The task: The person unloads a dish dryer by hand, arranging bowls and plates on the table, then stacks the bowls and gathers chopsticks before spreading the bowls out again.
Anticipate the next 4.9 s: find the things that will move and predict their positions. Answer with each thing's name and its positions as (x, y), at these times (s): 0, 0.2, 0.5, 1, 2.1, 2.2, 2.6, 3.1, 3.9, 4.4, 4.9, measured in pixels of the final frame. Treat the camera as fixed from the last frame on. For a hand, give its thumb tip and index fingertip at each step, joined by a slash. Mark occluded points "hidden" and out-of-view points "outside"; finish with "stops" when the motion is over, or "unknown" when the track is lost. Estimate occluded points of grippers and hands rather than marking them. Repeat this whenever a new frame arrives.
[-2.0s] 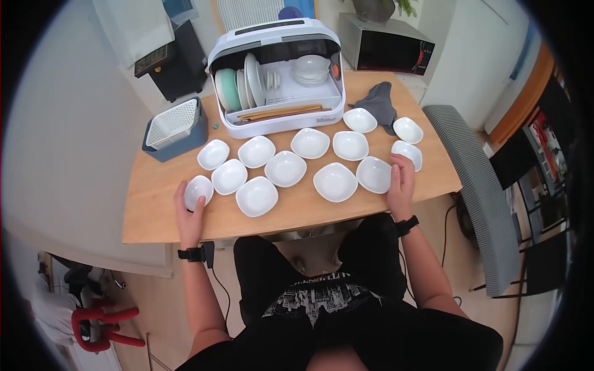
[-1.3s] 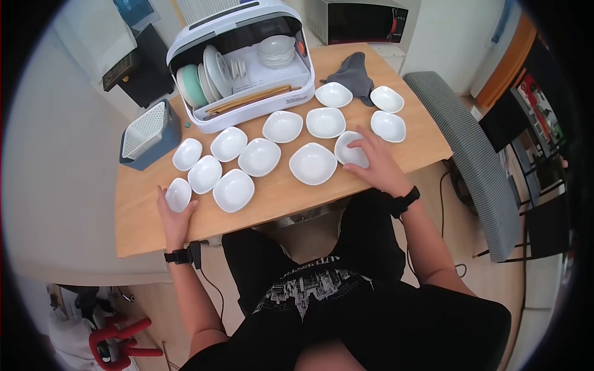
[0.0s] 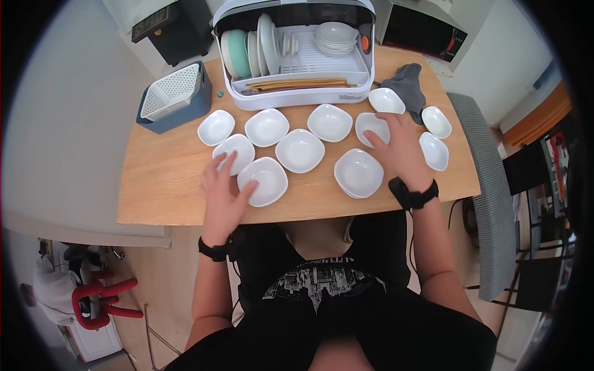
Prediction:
white square bowl: (234, 153) (234, 153) (234, 155) (237, 172) (268, 182) stops
white square bowl: (216, 127) (216, 127) (216, 127) (216, 127) (217, 126) (219, 124) (234, 119) (260, 127) (263, 126) (300, 142) (304, 150)
white square bowl: (267, 127) (267, 127) (267, 127) (267, 127) (267, 127) (267, 127) (267, 127) (267, 127) (266, 139) (301, 156) hidden
white square bowl: (372, 129) (371, 127) (368, 125) (364, 161) (357, 167) (357, 167) (357, 167) (357, 167) (357, 167) hidden hidden
white square bowl: (387, 101) (387, 101) (387, 101) (387, 101) (381, 100) (390, 95) (436, 113) (431, 110) (425, 141) (353, 160) (356, 162)
left hand: (257, 184)/(235, 154) (213, 162)/(200, 157) (221, 160)/(219, 161) (217, 175)/(215, 172) (211, 132)/(207, 142) (213, 131)/(212, 141) (220, 126)/(221, 125) (247, 131)/(244, 126) (250, 130)/(252, 123) (284, 138)/(293, 128) (293, 140)/(290, 123)
right hand: (365, 138)/(380, 114) (367, 142)/(383, 119) (357, 141)/(376, 108) (363, 181)/(360, 130) (369, 109)/(391, 86) (379, 106)/(402, 83) (429, 117)/(447, 98) (424, 124)/(437, 98) (421, 161)/(425, 121) (348, 181)/(359, 134) (349, 176)/(359, 134)

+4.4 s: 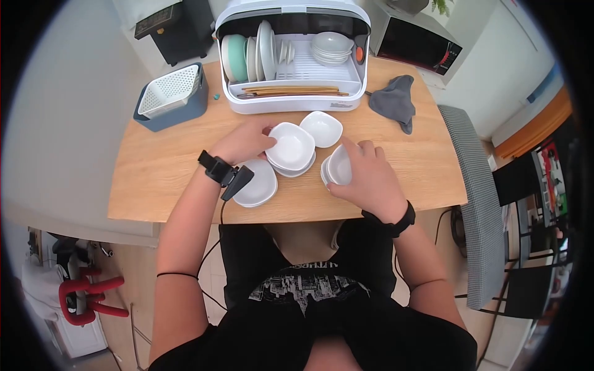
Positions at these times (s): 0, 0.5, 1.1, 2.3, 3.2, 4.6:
white square bowl: (291, 146) (294, 154) (305, 153) (258, 182) hidden hidden
white square bowl: (322, 129) (322, 129) (331, 122) (352, 168) (261, 159) (258, 161)
left hand: (276, 142)/(285, 132) (284, 144)/(282, 128) (311, 178)/(293, 127) (261, 207)/(258, 154) (217, 167)/(249, 165) (251, 176)/(252, 161)
right hand: (336, 185)/(348, 140) (336, 180)/(348, 140) (349, 116)/(349, 125) (370, 170)/(374, 162) (276, 161)/(271, 141) (333, 41)/(334, 53)

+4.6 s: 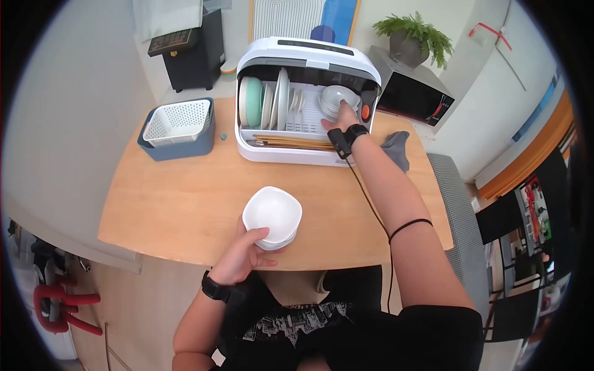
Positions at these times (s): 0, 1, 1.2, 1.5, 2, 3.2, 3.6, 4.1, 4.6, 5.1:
white square bowl: (272, 213) (313, 174) (343, 123) (351, 95) (344, 90) stops
round white bowl with tab handle: (340, 98) (375, 211) (372, 209) (367, 206) (368, 206) (307, 188) (303, 188) (315, 195) stops
left hand: (266, 228)/(262, 211) (304, 189)/(316, 177) (334, 138)/(344, 129) (347, 104)/(349, 108) (342, 97)/(338, 104) (292, 194)/(294, 179) (317, 217)/(292, 176) (324, 229)/(303, 185) (323, 226)/(301, 183) (324, 235)/(304, 184)
right hand: (341, 96)/(339, 106) (394, 208)/(382, 197) (393, 213)/(379, 201) (389, 211)/(380, 199) (390, 211)/(380, 202) (339, 203)/(330, 191) (332, 215)/(326, 200) (347, 200)/(341, 213) (345, 205)/(345, 221) (348, 205)/(342, 222)

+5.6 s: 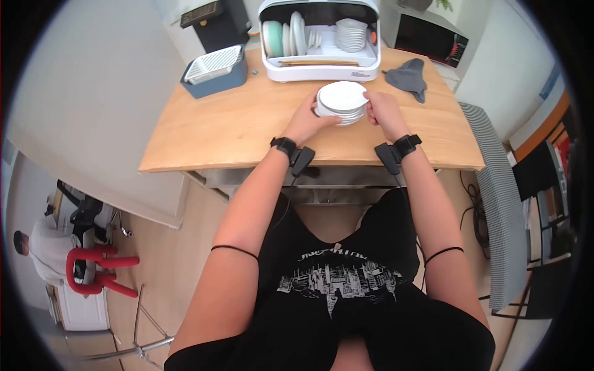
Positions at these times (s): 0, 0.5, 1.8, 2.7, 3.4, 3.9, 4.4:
round white bowl with tab handle: (343, 96) (395, 108) (387, 102) stops
round white bowl with tab handle: hidden (341, 96) (341, 96) (341, 96) (341, 96) (350, 97) (314, 60)
left hand: (344, 122)/(331, 89) (316, 89)/(316, 92) (312, 218)/(313, 211) (302, 212)/(304, 206) (319, 102)/(315, 99) (363, 116)/(351, 79) (332, 75)/(318, 41)
right hand: (365, 91)/(369, 107) (414, 111)/(413, 123) (341, 241)/(340, 239) (335, 241)/(338, 240) (379, 111)/(375, 120) (366, 95)/(366, 108) (399, 81)/(395, 95)

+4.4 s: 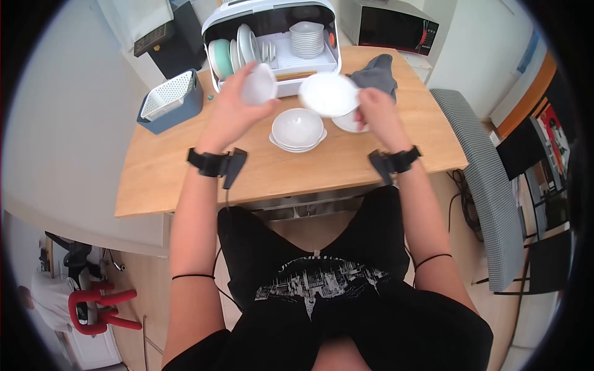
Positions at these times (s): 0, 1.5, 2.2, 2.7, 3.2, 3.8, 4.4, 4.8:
round white bowl with tab handle: (257, 85) (232, 136) stops
round white bowl with tab handle: (329, 95) (401, 115) stops
round white bowl with tab handle: (298, 127) (291, 125) (250, 169) (262, 160) (262, 155) (271, 152) stops
round white bowl with tab handle: hidden hidden (350, 146) (332, 146) (326, 143) (323, 137) stops
left hand: (277, 102)/(258, 62) (308, 150)/(308, 140) (241, 190)/(242, 185) (256, 186)/(260, 179) (256, 180)/(259, 172) (262, 180)/(262, 164) (225, 167)/(210, 145) (234, 162)/(227, 153)
right hand: (360, 92)/(357, 108) (317, 125)/(319, 145) (379, 142)/(379, 168) (360, 145)/(356, 171) (361, 137)/(351, 169) (353, 151)/(347, 165) (380, 147)/(379, 127) (366, 140)/(368, 133)

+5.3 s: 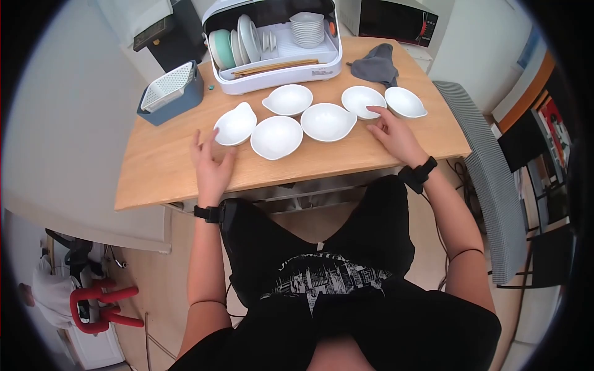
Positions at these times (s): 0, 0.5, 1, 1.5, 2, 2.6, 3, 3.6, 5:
left hand: (233, 148)/(225, 136) (395, 268)/(409, 255) (456, 295)/(457, 299) (496, 256)/(498, 271) (443, 253)/(443, 241) (397, 72)/(399, 71) (371, 49)/(377, 49) outside (294, 21)/(299, 17)
right hand: (372, 128)/(371, 111) (354, 129)/(343, 87) (262, 135)/(238, 119) (279, 144)/(268, 139) (275, 176)/(264, 174) (195, 296)/(193, 295) (185, 228)/(184, 233) (204, 168)/(203, 180) (150, 251)/(158, 243)

